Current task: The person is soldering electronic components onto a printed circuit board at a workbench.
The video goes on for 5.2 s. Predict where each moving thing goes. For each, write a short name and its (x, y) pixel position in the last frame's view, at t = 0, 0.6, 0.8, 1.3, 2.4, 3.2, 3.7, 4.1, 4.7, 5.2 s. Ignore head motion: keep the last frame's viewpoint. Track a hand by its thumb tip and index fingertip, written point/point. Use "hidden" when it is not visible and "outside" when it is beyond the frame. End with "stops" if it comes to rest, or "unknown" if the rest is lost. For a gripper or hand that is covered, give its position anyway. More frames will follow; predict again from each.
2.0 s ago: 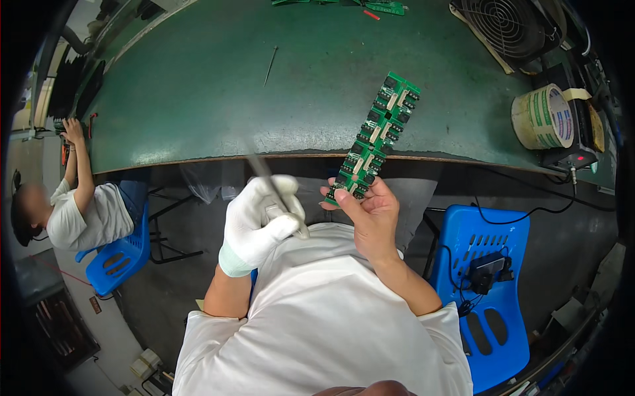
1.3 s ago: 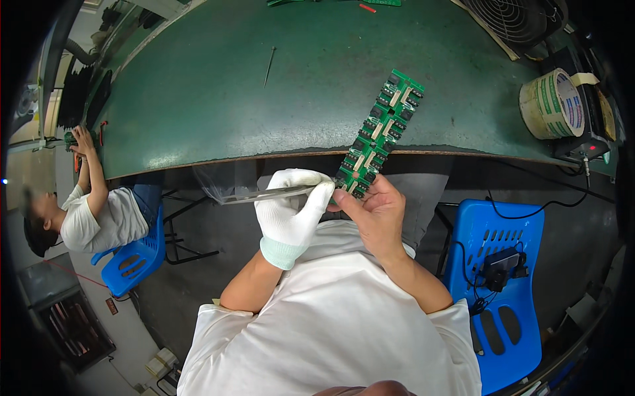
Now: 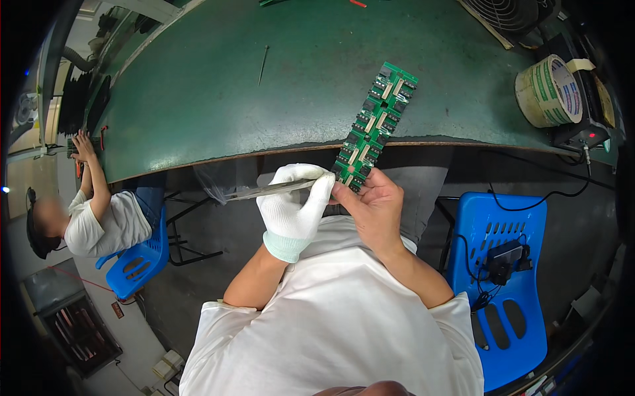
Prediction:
long green circuit board strip: (376, 125) (375, 125) (376, 127) (373, 133) (382, 110) (376, 84) (382, 89) stops
metal tweezers: (276, 189) (278, 191) (270, 182) (311, 80) (309, 69) (309, 69) (309, 69) (323, 46) (349, 189) (350, 182)
left hand: (326, 181)/(315, 169) (329, 180)/(322, 171) (323, 178)/(315, 169) (284, 124)/(285, 99) (335, 183)/(335, 175) (323, 160)/(330, 156) (355, 185)/(350, 170) (312, 55)/(301, 47) (329, 209)/(333, 187) (328, 206)/(332, 183)

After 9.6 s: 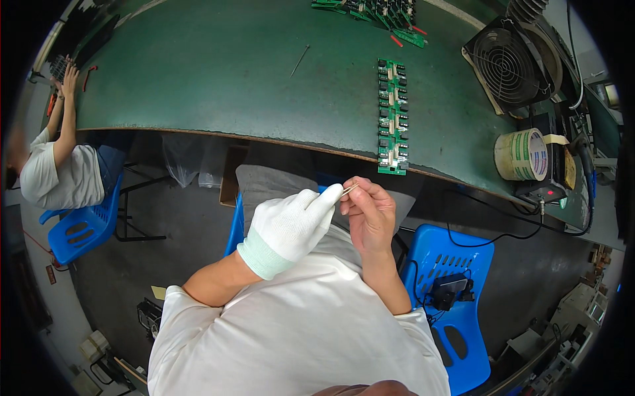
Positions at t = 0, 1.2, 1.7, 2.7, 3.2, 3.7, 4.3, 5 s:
metal tweezers: (345, 191) (348, 191) (345, 185) (333, 136) (323, 79) stops
small electronic component with wire leads: (353, 187) (355, 188) (353, 184) hidden hidden hidden (341, 195) (341, 188)
left hand: (320, 209)/(333, 184) (320, 211)/(335, 186) (318, 206)/(332, 182) (317, 162)/(326, 134) (299, 120)/(309, 92) (326, 192)/(338, 183) (332, 198)/(338, 188) (330, 195)/(333, 186)
right hand: (354, 194)/(354, 179) (349, 196)/(351, 187) (351, 195)/(354, 184) (356, 187)/(357, 174) (358, 194)/(358, 182) (348, 194)/(341, 181) (353, 195)/(342, 193) (388, 179)/(383, 169)

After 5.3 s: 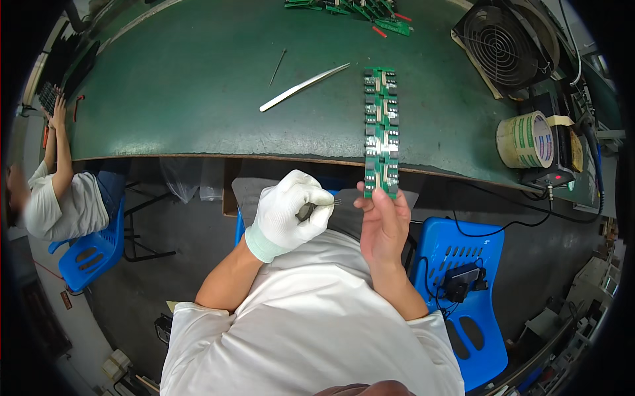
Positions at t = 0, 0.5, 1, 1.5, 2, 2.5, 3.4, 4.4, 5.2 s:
long green circuit board strip: (381, 132) (379, 149) stops
small electronic component with wire leads: (335, 202) (361, 204) (358, 200) stops
left hand: (324, 208)/(327, 200) (349, 210)/(354, 201) (348, 205)/(351, 197) stops
right hand: (378, 192)/(381, 182) (372, 218)/(378, 203) (365, 214)/(375, 193) (360, 204)/(365, 194) (361, 202)/(365, 193) (360, 207)/(365, 196) (358, 213)/(369, 193) stops

